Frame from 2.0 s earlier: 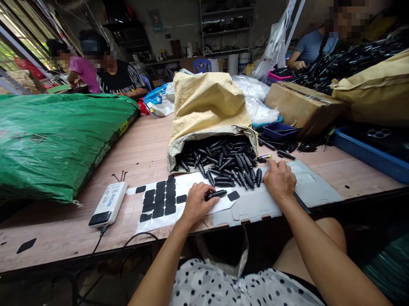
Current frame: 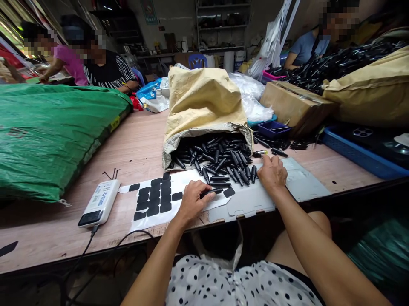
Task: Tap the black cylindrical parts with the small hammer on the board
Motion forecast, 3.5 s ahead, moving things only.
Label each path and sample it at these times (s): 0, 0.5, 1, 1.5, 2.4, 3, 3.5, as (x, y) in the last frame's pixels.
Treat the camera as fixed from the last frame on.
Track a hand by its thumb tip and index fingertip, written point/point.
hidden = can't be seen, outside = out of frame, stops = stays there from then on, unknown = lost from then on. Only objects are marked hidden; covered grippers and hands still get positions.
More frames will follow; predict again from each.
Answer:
small hammer: (265, 154) (264, 153) (265, 153) (264, 154) (217, 189) (249, 170) (264, 155)
left hand: (214, 193)/(213, 193) (234, 269)/(236, 250) (184, 163)/(180, 169) (215, 195)/(212, 191) (215, 195)/(210, 191) (214, 195)/(212, 191) (214, 191)/(212, 193)
right hand: (264, 165)/(263, 156) (264, 164)/(264, 157) (264, 163)/(264, 156) (263, 162)/(264, 156) (224, 196)/(217, 183) (251, 178)/(247, 165) (265, 165)/(264, 157)

